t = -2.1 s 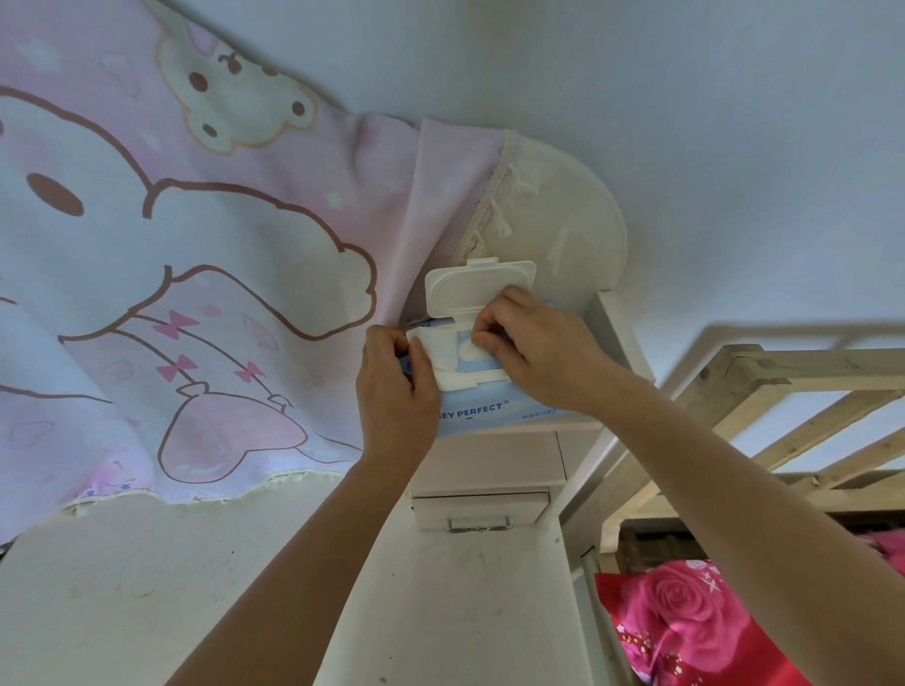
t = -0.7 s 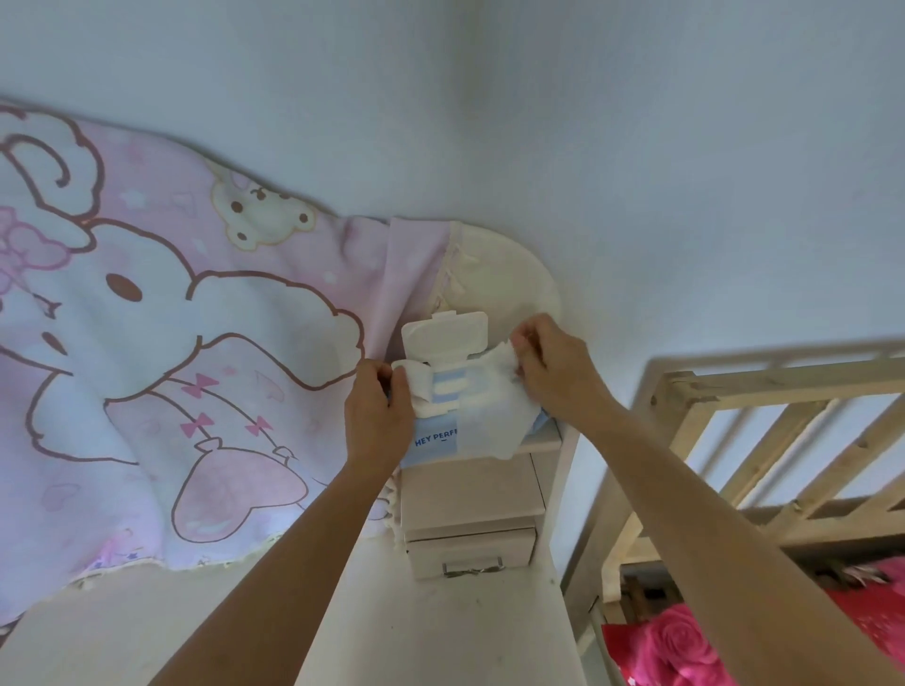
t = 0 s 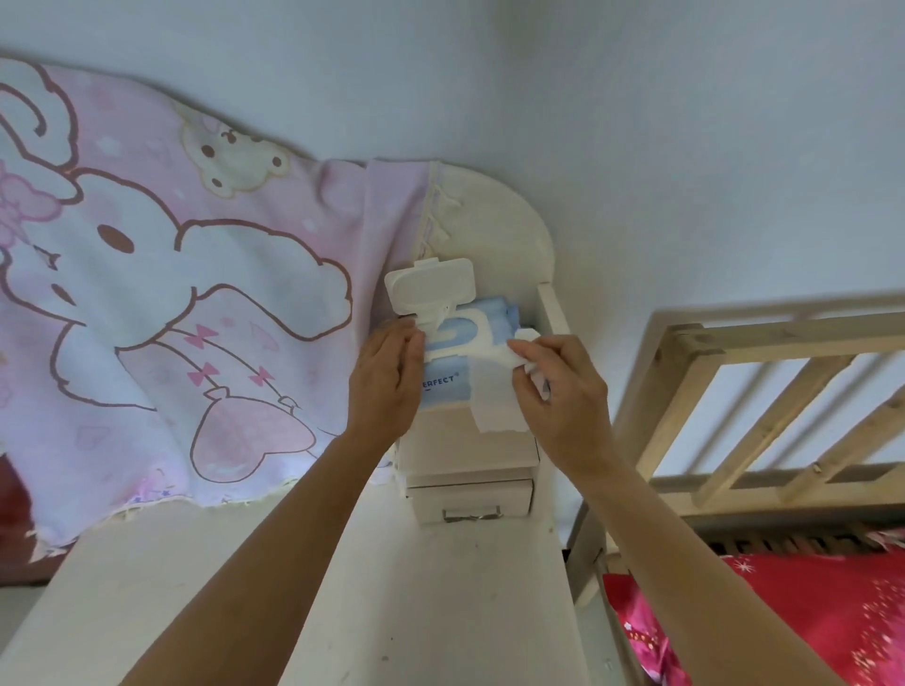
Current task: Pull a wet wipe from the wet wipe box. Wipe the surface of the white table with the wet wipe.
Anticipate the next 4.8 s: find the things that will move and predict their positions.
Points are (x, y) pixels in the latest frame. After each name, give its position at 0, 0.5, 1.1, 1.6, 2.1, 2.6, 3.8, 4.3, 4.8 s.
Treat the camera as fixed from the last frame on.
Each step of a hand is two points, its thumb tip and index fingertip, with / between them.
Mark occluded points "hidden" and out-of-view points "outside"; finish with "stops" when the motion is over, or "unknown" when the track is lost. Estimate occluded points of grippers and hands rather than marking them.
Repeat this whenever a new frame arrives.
white wet wipe: (501, 388) (474, 573) (463, 598) (418, 631) (444, 604) (545, 581) (523, 518) (472, 530) (400, 540)
left hand: (413, 339)/(417, 333) (449, 559)/(433, 506) (456, 601)/(457, 572) (413, 598)/(424, 615) (413, 595)/(416, 596) (415, 612)/(418, 602) (350, 585)/(371, 569) (340, 593)/(361, 576) (341, 591)/(362, 571)
right hand: (527, 367)/(523, 340) (497, 528)/(496, 546) (475, 559)/(461, 575) (494, 594)/(489, 618) (477, 603)/(472, 599) (542, 577)/(557, 576) (510, 535)/(513, 519) (466, 545)/(467, 531) (409, 562)/(400, 547)

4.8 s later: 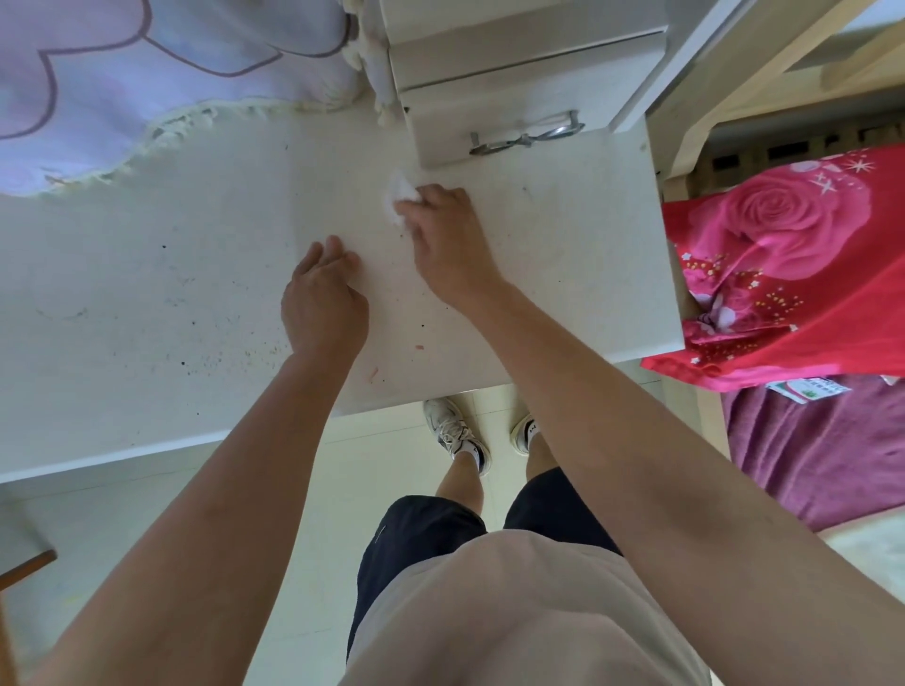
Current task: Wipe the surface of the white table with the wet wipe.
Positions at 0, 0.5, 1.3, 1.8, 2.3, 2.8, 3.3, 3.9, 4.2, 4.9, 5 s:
white wet wipe: (402, 199) (416, 232) (555, 239) (431, 264) (371, 249) (380, 199) (352, 156) (261, 129) (274, 136) (277, 162) (353, 146)
left hand: (332, 285)/(352, 253) (326, 288)/(340, 243) (324, 292)/(343, 246) (284, 299)/(304, 249) (251, 310)/(270, 267) (252, 312)/(271, 272) (219, 281)/(256, 250) (126, 290)/(132, 249) (96, 271)/(110, 255) (103, 293)/(109, 254) (104, 293)/(109, 255)
right hand: (424, 230)/(402, 210) (436, 278)/(410, 246) (549, 268)/(548, 238) (420, 298)/(419, 268) (376, 292)/(358, 253) (381, 232)/(378, 188) (366, 208)/(351, 158) (272, 171)/(259, 131) (274, 175)/(268, 148) (301, 213)/(279, 186) (365, 192)/(362, 159)

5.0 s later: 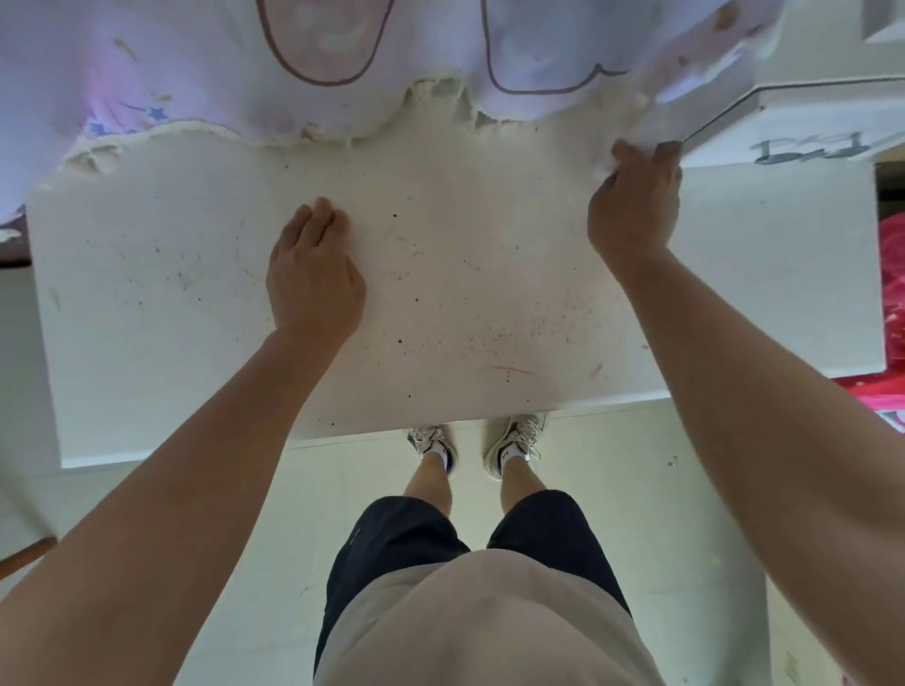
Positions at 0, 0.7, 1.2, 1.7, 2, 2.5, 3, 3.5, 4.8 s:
white wet wipe: (622, 139) (672, 196) (735, 208) (604, 214) (719, 283) (718, 273) (595, 307) (507, 311) (348, 214)
left hand: (333, 258)/(333, 218) (363, 292)/(372, 266) (368, 293)/(377, 269) (364, 288)/(374, 260) (364, 292)/(370, 260) (370, 293)/(368, 255) (371, 298)/(367, 251) (309, 366)/(288, 317) (242, 353)/(260, 332)
right hand: (627, 186)/(617, 153) (644, 240)/(653, 206) (719, 242)/(724, 212) (596, 255)/(587, 218) (683, 315)/(702, 277) (703, 297)/(707, 265) (576, 343)/(578, 308) (474, 350)/(492, 313) (365, 266)/(338, 219)

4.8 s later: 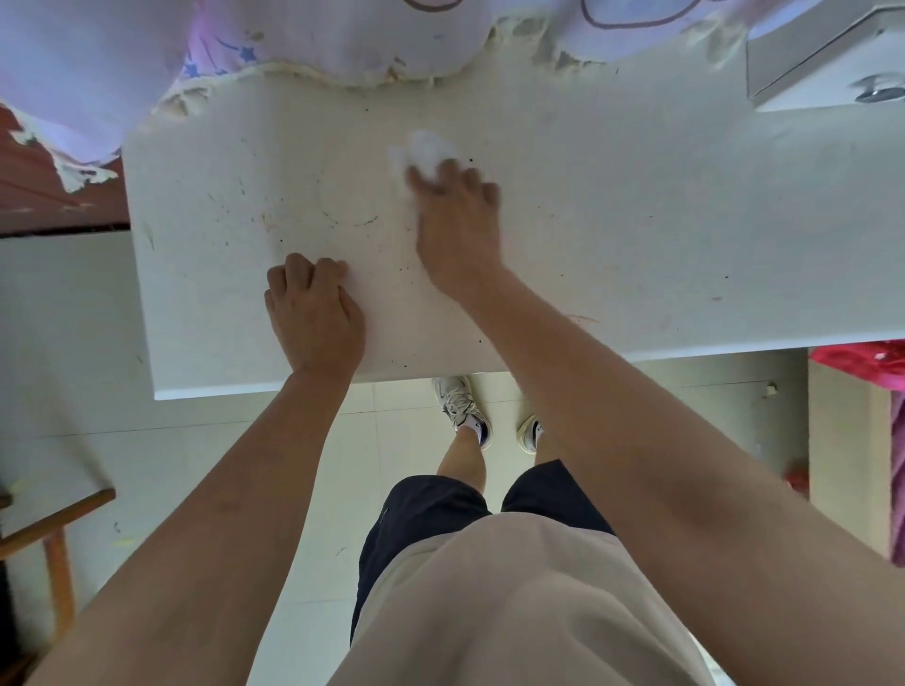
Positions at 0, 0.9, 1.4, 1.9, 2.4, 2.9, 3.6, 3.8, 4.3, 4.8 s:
white wet wipe: (427, 157) (549, 104) (498, 142) (480, 231) (602, 277) (566, 253) (453, 275) (457, 308) (509, 218) (323, 207)
left hand: (323, 293)/(337, 275) (318, 302)/(339, 272) (344, 327)/(337, 269) (349, 323)/(337, 271) (315, 316)/(320, 274) (237, 324)/(226, 288) (232, 321)/(225, 284) (229, 323)/(225, 284) (190, 321)/(186, 284) (181, 318)/(184, 282)
right hand: (441, 211)/(415, 164) (553, 146)/(543, 105) (514, 184)/(503, 131) (509, 274)/(492, 236) (578, 321)/(597, 280) (558, 288)/(564, 242) (443, 311)/(452, 276) (436, 345)/(449, 315) (498, 251)/(511, 220) (348, 243)/(336, 210)

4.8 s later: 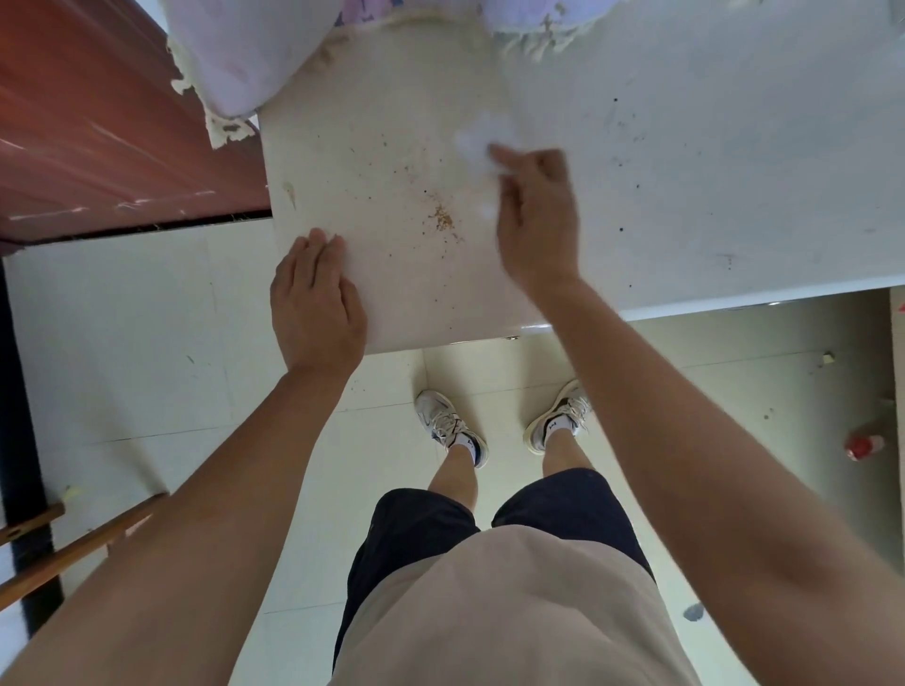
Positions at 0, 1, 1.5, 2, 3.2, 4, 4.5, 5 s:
white wet wipe: (488, 146) (465, 67) (532, 17) (428, 21) (310, 133) (495, 27) (450, 109) (401, 191)
left hand: (330, 273)/(327, 238) (334, 279)/(330, 241) (332, 273)/(333, 239) (331, 264)/(326, 241) (275, 263)/(271, 254) (266, 266)/(289, 293) (263, 279)/(291, 311) (236, 301)/(293, 307)
right hand: (513, 183)/(497, 151) (480, 122)/(461, 87) (541, 57)/(527, 37) (456, 40)/(430, 24) (347, 122)/(325, 133) (525, 64)/(504, 35) (487, 138)/(455, 113) (416, 246)/(407, 188)

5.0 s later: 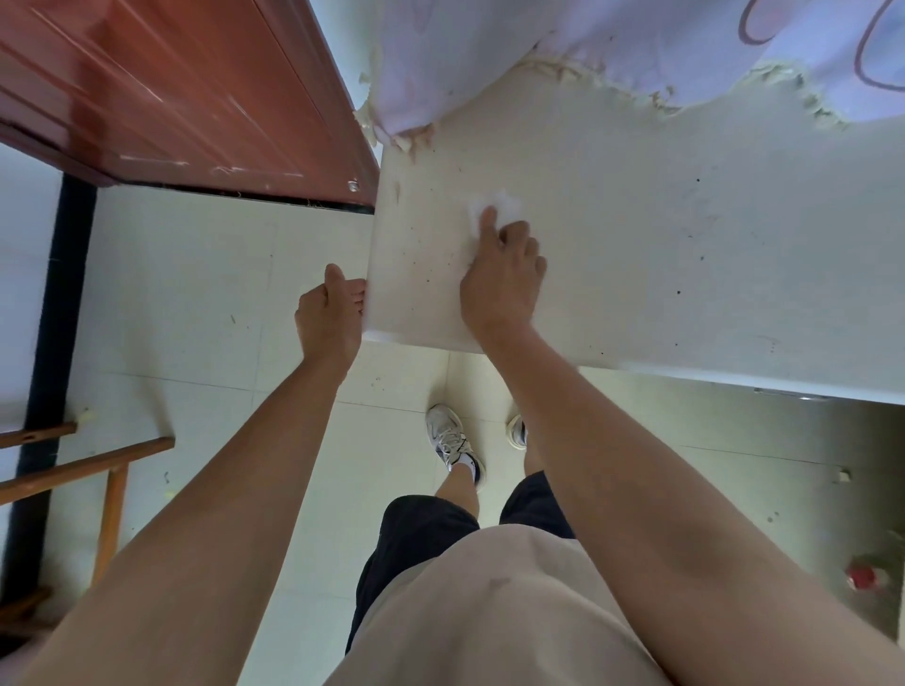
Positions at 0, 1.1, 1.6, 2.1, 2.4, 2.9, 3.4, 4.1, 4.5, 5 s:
white wet wipe: (493, 214) (342, 251) (543, 172) (664, 138) (506, 219) (567, 225) (482, 270) (573, 241) (467, 319) (712, 315)
left hand: (331, 270)/(374, 289) (287, 338)/(302, 335) (348, 308)/(359, 308) (343, 309)/(354, 305) (339, 309)/(352, 304) (322, 291)/(356, 301) (321, 293)/(356, 304) (316, 296)/(361, 307) stops
right hand: (493, 263)/(498, 212) (376, 260)/(355, 246) (539, 214)/(543, 176) (662, 190)/(671, 143) (527, 284)/(510, 236) (585, 276)/(568, 232) (516, 296)/(502, 252) (589, 271)/(587, 246) (489, 360)/(470, 322) (691, 360)/(707, 336)

